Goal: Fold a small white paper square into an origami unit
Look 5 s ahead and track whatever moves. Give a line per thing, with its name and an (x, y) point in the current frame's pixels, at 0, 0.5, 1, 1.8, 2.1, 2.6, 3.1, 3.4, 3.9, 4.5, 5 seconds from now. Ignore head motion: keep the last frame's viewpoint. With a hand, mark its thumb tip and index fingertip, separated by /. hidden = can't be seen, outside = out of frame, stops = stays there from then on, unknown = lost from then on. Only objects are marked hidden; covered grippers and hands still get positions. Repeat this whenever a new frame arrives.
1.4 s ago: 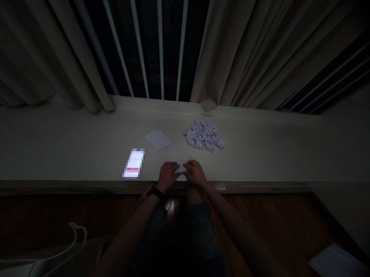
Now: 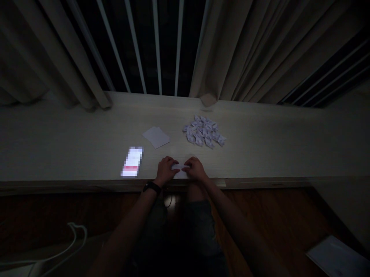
left hand: (179, 170)/(178, 163) (179, 170)/(179, 164) (178, 167)/(178, 167) (175, 173)/(178, 170) (174, 175)/(178, 172) (179, 180)/(183, 175) (180, 179)/(183, 174) (178, 181)/(183, 173) (176, 181)/(182, 168) (176, 180)/(181, 166) (180, 179)/(183, 166)
right hand: (184, 168)/(185, 165) (185, 169)/(185, 167) (184, 169)/(183, 167) (187, 172)/(184, 170) (187, 175)/(183, 171) (187, 176)/(183, 171) (185, 175)/(180, 166) (183, 179)/(179, 168) (182, 180)/(178, 168) (183, 180)/(178, 168) (186, 181)/(179, 170)

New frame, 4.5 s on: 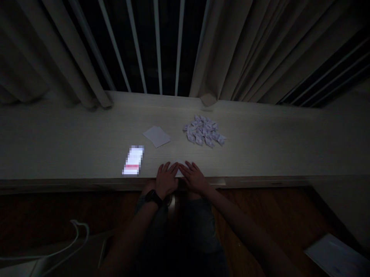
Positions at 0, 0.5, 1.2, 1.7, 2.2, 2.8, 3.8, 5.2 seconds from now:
left hand: (177, 178)/(182, 165) (180, 177)/(183, 164) (180, 176)/(180, 166) (180, 176)/(179, 168) (180, 175)/(178, 166) (177, 174)/(176, 166) (179, 167)/(177, 166) (180, 166)/(179, 166)
right hand: (183, 178)/(179, 167) (186, 179)/(180, 169) (188, 179)/(184, 172) (191, 179)/(189, 170) (183, 179)/(180, 164) (192, 180)/(193, 167) (184, 169)/(184, 166) (189, 166)/(185, 164)

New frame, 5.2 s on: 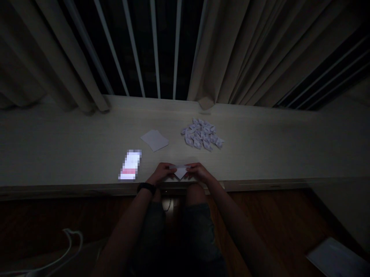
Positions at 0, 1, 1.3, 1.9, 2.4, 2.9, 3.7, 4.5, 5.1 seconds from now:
left hand: (178, 170)/(177, 171) (181, 173)/(181, 170) (180, 173)/(180, 170) (180, 173)/(180, 170) (180, 174)/(180, 171) (182, 173)/(181, 174) (181, 173)/(180, 174) (183, 175)/(180, 178) (180, 177)/(178, 180)
right hand: (187, 170)/(183, 168) (188, 172)/(184, 169) (188, 171)/(186, 168) (185, 169)/(185, 170) (185, 169)/(187, 170) (184, 171)/(184, 171) (190, 164)/(190, 165) (186, 166)/(185, 169) (184, 166)/(186, 170)

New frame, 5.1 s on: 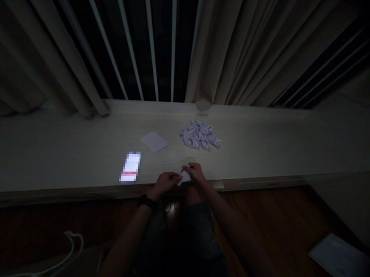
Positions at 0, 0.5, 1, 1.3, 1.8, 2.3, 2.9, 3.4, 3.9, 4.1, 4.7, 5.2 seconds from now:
small white folded paper: (184, 177) (184, 178) (183, 182) (184, 181) (177, 178) (177, 176) (177, 174) (178, 173) (179, 172) (179, 174) stops
left hand: (180, 177)/(178, 181) (183, 180)/(182, 185) (182, 184)/(179, 190) (183, 184)/(180, 189) (176, 179)/(176, 182) (177, 176)/(177, 173) (176, 177)/(176, 173) (176, 177)/(177, 174) stops

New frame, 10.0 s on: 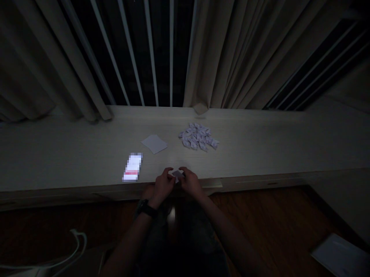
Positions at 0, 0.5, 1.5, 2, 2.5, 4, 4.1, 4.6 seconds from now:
left hand: (174, 177)/(173, 169) (173, 178)/(175, 170) (174, 177)/(176, 178) (176, 177)/(177, 179) (177, 173)/(178, 178) (174, 177)/(172, 175) (174, 178)/(173, 180) (177, 180)/(179, 181)
right hand: (181, 178)/(179, 169) (180, 179)/(178, 171) (184, 184)/(177, 180) (184, 184)/(176, 180) (183, 179)/(181, 174) (181, 174)/(180, 175) (182, 174)/(180, 175) (179, 177)/(183, 178)

